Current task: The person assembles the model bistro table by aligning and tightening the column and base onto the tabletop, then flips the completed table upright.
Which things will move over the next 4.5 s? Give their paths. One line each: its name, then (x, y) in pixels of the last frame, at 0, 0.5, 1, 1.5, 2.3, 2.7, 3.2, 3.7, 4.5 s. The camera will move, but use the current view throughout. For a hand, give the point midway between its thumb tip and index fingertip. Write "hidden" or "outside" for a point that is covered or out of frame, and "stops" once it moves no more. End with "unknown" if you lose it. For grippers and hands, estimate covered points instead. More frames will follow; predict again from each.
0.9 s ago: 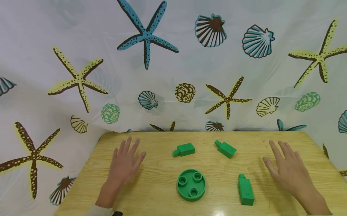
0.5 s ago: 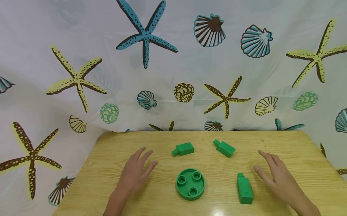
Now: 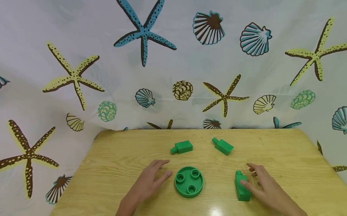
round green tabletop with three sockets: (189, 182) (188, 182) (189, 181) (190, 179) (188, 175) stops
green block leg with threaded tip: (242, 187) (241, 186) (237, 177) (228, 171) (209, 162) (206, 159) (202, 162) (199, 163) (198, 164)
left hand: (163, 159) (175, 170) (177, 173) (177, 171) (176, 166) stops
right hand: (227, 165) (221, 175) (218, 171) (210, 165) (196, 155) (194, 152) (191, 152) (187, 155) (185, 156)

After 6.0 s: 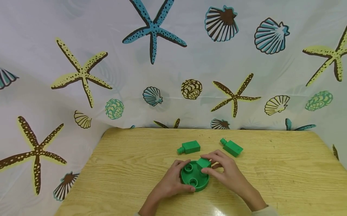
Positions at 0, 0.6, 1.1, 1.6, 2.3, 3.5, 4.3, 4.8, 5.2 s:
right hand: (190, 157) (192, 156) (190, 155) (196, 154) (197, 155) (191, 159) (189, 157) (189, 154) (194, 155)

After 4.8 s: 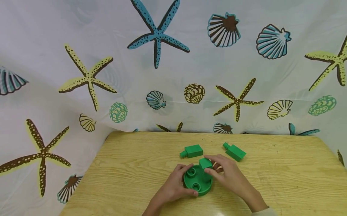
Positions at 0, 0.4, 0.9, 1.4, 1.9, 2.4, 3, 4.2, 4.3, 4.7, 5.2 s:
round green tabletop with three sockets: (197, 180) (197, 180) (197, 181) (197, 181) (196, 181) (194, 184) (199, 182) (201, 175) (201, 174) (203, 173) (203, 172)
green block leg with threaded tip: (205, 168) (208, 169) (209, 170) (210, 171) (209, 172) (205, 176) (205, 179) (190, 174) (190, 173) (191, 170) (192, 169)
green block leg with threaded tip: (192, 151) (192, 151) (192, 151) (192, 151) (192, 151) (192, 151) (192, 152) (208, 151) (210, 152) (218, 156) (221, 161)
left hand: (185, 170) (185, 169) (185, 170) (185, 170) (184, 172) (189, 167) (200, 170) (184, 166) (184, 165) (186, 161) (185, 158)
right hand: (192, 158) (197, 158) (197, 159) (198, 162) (197, 165) (197, 154) (187, 142) (199, 144) (200, 144) (208, 144) (209, 150)

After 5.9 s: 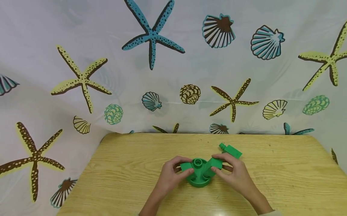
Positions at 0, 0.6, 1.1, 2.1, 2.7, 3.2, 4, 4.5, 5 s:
green block leg with threaded tip: (212, 167) (211, 170) (210, 172) (205, 171) (203, 170) (206, 167) (210, 169) stops
right hand: (199, 157) (197, 159) (200, 161) (193, 162) (192, 159) (192, 156) (199, 159) (197, 161) (197, 164)

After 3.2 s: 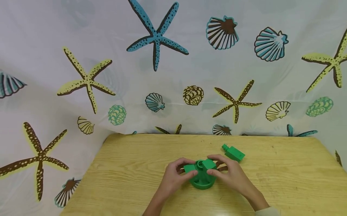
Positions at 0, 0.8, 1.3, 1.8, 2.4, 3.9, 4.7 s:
green block leg with threaded tip: (191, 171) (191, 171) (192, 171) (191, 171) (191, 171) (189, 160) (196, 152)
green block leg with threaded tip: (209, 168) (214, 170) (214, 173) (213, 173) (212, 173) hidden (196, 171)
left hand: (185, 161) (185, 161) (185, 161) (185, 161) (185, 161) (196, 164) (190, 163)
right hand: (195, 157) (202, 160) (201, 162) (200, 165) (205, 159) (222, 150) (220, 151)

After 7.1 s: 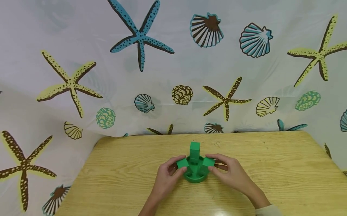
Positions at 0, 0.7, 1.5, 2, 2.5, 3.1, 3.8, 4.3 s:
green block leg with threaded tip: (207, 166) (202, 168) (199, 165) (200, 163) (204, 163) (206, 165) stops
right hand: (194, 157) (193, 161) (189, 156) (187, 154) (194, 155) (195, 158) (191, 159) (191, 161)

